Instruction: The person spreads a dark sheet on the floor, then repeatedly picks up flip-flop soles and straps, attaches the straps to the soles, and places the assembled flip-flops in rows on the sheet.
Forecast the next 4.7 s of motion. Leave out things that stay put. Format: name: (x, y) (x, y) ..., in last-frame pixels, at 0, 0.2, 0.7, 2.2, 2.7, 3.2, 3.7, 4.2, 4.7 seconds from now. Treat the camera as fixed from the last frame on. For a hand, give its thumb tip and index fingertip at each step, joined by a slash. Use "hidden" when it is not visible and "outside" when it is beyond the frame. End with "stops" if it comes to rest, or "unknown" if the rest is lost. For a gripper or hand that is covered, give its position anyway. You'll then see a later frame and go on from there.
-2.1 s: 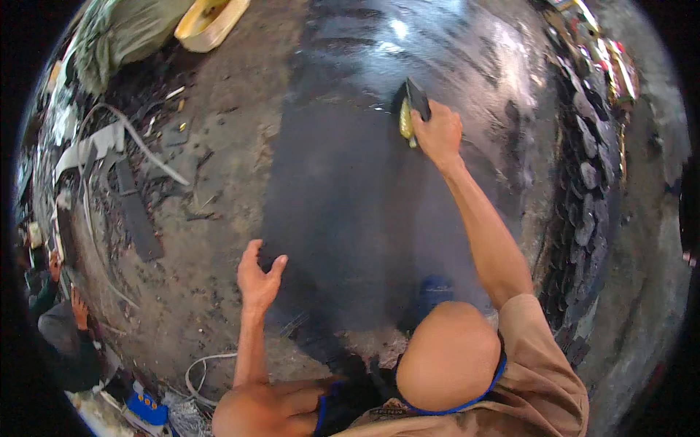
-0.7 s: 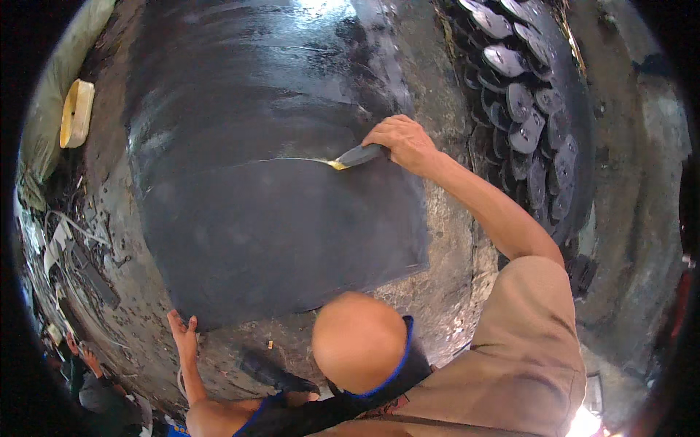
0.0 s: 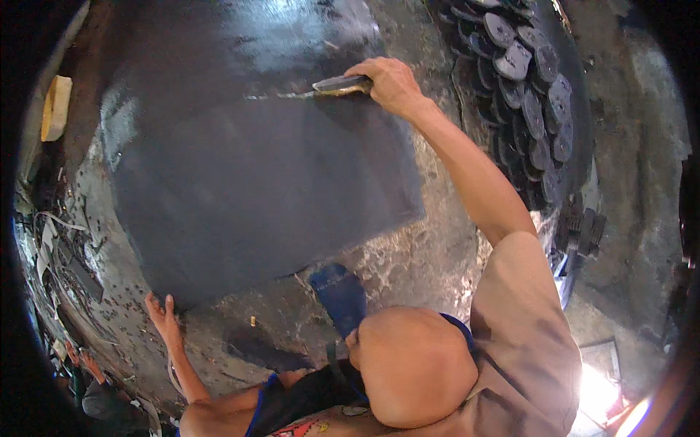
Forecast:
dark glue scraper: (341, 84) (380, 169) (406, 195) (376, 174) (244, 88) (351, 246) (218, 82) (203, 105) (316, 253)
right hand: (374, 85)/(352, 76) (412, 175)/(393, 165) (428, 212)/(422, 183) (394, 184)/(393, 156) (259, 80)/(242, 76) (383, 246)/(358, 237) (237, 96)/(233, 76) (221, 94)/(205, 93) (344, 252)/(323, 245)

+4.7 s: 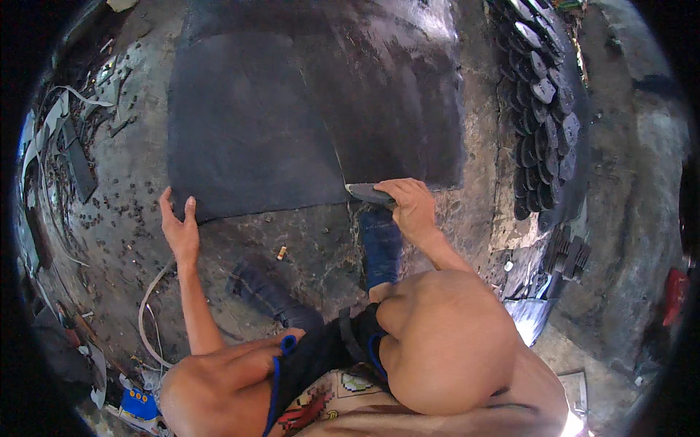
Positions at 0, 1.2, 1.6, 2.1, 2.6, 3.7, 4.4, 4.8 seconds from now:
dark glue scraper: (370, 194) (267, 21) (324, 178) (354, 127) (247, 24) (284, 59) (249, 154) (272, 214)
large black rubber sheet: (317, 66) (317, 66) (317, 66) (317, 66) (317, 66) (317, 66) (317, 66) (301, 52)
left hand: (189, 197)/(169, 185) (203, 204)/(182, 190) (193, 199)/(174, 187) (212, 212)/(189, 195) (301, 292)/(306, 274) (305, 249)/(298, 223) (163, 209)/(155, 197) (189, 205)/(177, 194)
right hand: (396, 199)/(381, 186) (292, 15)/(272, 12) (359, 177)/(335, 166) (363, 134)/(360, 120) (267, 13)/(252, 10) (284, 57)/(281, 53) (283, 151)/(258, 147) (301, 210)/(280, 201)

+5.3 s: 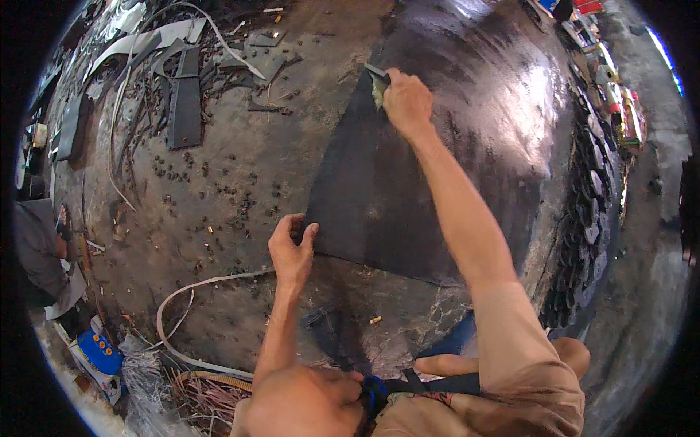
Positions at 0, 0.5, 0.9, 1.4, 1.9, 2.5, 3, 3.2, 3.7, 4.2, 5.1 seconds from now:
dark glue scraper: (378, 79) (354, 236) (372, 227) (353, 131) (357, 132) (314, 251) (359, 168) (344, 251) (463, 170) (423, 267) (466, 162)
large black rubber sheet: (448, 115) (425, 156) (436, 132) (439, 134) (446, 130) (444, 152) stops
curved whitish strap: (161, 311) (161, 311) (161, 311) (161, 311) (161, 311) (161, 311) (154, 302) (164, 294) stops
left hand: (313, 224)/(302, 218) (296, 236)/(293, 224) (303, 231)/(296, 223) (322, 247)/(322, 252) (317, 246)/(319, 252) (243, 268)/(230, 255) (260, 268)/(260, 259) (228, 283)/(225, 272) (266, 274)/(253, 258) (261, 276)/(250, 259) (263, 269)/(250, 253)
right hand: (388, 89)/(388, 79) (387, 245)/(369, 232) (381, 233)/(387, 212) (375, 131)/(360, 118) (379, 139)/(371, 127) (338, 259)/(327, 246) (382, 175)/(368, 163) (371, 257)/(357, 249) (465, 169)/(462, 156) (440, 276)/(432, 265) (486, 170)/(475, 156)

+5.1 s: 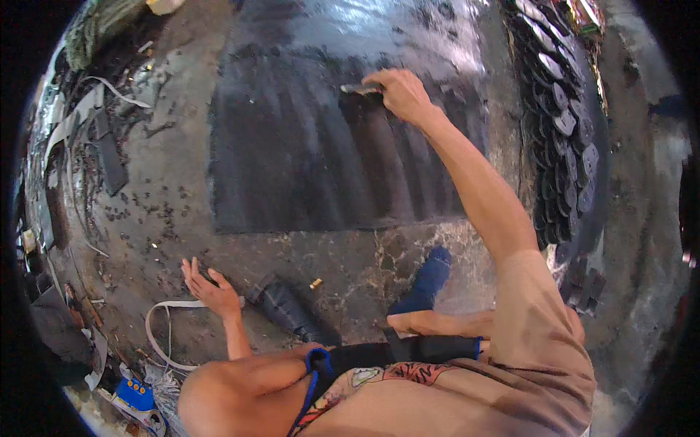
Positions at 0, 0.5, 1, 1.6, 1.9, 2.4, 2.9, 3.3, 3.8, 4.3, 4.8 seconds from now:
dark glue scraper: (362, 88) (397, 219) (407, 107) (415, 176) (435, 108) (427, 189) (530, 154) (489, 131) (451, 193) (371, 59) (243, 145)
left hand: (208, 266)/(194, 255) (206, 270)/(192, 259) (206, 268)/(192, 257) (204, 274)/(190, 263) (204, 269)/(190, 259) (201, 271)/(187, 261) (203, 287)/(193, 274) (207, 305)/(200, 297) (201, 294)/(199, 293) (196, 285)/(189, 283) (198, 288)/(191, 286)
right hand: (389, 87)/(370, 78) (412, 226)/(400, 215) (434, 115)/(424, 101) (437, 183)/(428, 168) (450, 112)/(441, 100) (446, 201)/(436, 186) (537, 159)/(534, 140) (492, 153)/(495, 134) (470, 206)/(463, 192) (388, 72)/(380, 53) (266, 134)/(258, 130)

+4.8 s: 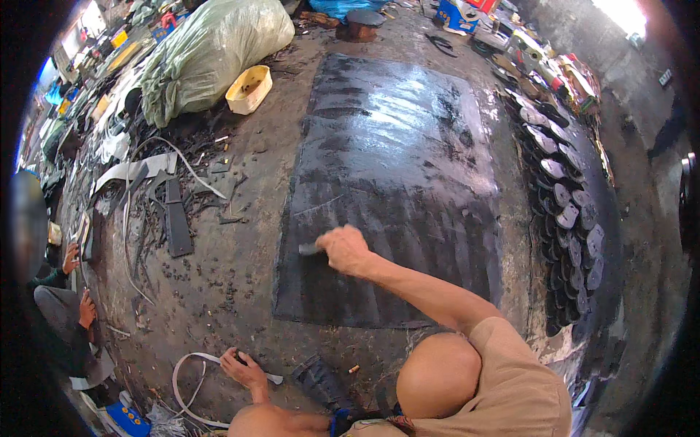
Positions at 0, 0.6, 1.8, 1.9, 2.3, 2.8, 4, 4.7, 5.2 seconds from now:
dark glue scraper: (311, 249) (363, 225) (445, 242) (454, 228) (498, 167) (485, 122) hidden (603, 361) (635, 274)
yellow plastic glue tub: (248, 88) (248, 88) (248, 88) (248, 88) (248, 88) (248, 88) (236, 84) (307, 243) (535, 130)
left hand: (240, 354)/(234, 350) (235, 349)/(230, 345) (147, 292)/(143, 284) (149, 275)/(145, 263) (170, 346)/(161, 329) (134, 255)/(137, 254) (202, 126)/(204, 104) (208, 264)/(230, 276) (529, 153)/(488, 175)
right hand: (331, 245)/(324, 239) (379, 245)/(380, 231) (452, 250)/(454, 243) (458, 234)/(461, 228) (499, 165)/(501, 162) (475, 129)/(477, 123) unknown

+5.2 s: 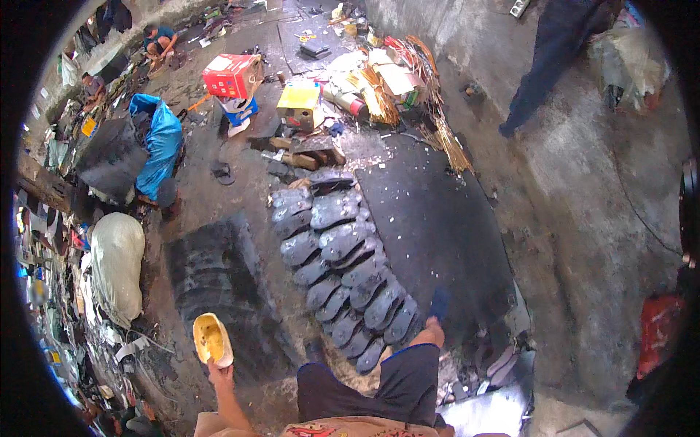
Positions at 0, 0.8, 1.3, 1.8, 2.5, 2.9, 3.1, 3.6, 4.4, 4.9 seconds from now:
dark glue scraper: (438, 320) (483, 180) (479, 175) (450, 151) (433, 137) (418, 136) (388, 142) (352, 148) (352, 148) hidden
yellow plastic glue tub: (212, 340) (349, 166) (357, 153) (357, 153) hidden hidden hidden hidden hidden hidden
glue-stained dark square board: hidden (310, 146) (310, 146) (307, 149) (348, 133) (355, 145) (354, 144) (352, 147) (352, 147) hidden
wooden-handled paintbrush: hidden hidden hidden hidden (357, 131) (373, 149) (369, 147) (366, 146) hidden hidden
left hand: (209, 359)/(213, 356) (342, 184)/(341, 187) (330, 167)/(333, 177) (314, 162)/(306, 171) (343, 156)/(336, 159) (345, 166)/(337, 165) (340, 164)/(332, 163) (424, 257)/(427, 267) (534, 250)/(536, 250) (541, 271)/(538, 264)
right hand: (438, 421)/(443, 420) (489, 187)/(492, 187) (485, 180)/(491, 180) (463, 158)/(467, 161) (446, 143)/(448, 148) (429, 141)/(430, 144) (398, 141)/(398, 143) (444, 150)/(449, 153) (414, 145)/(417, 145) (403, 198)/(404, 196)

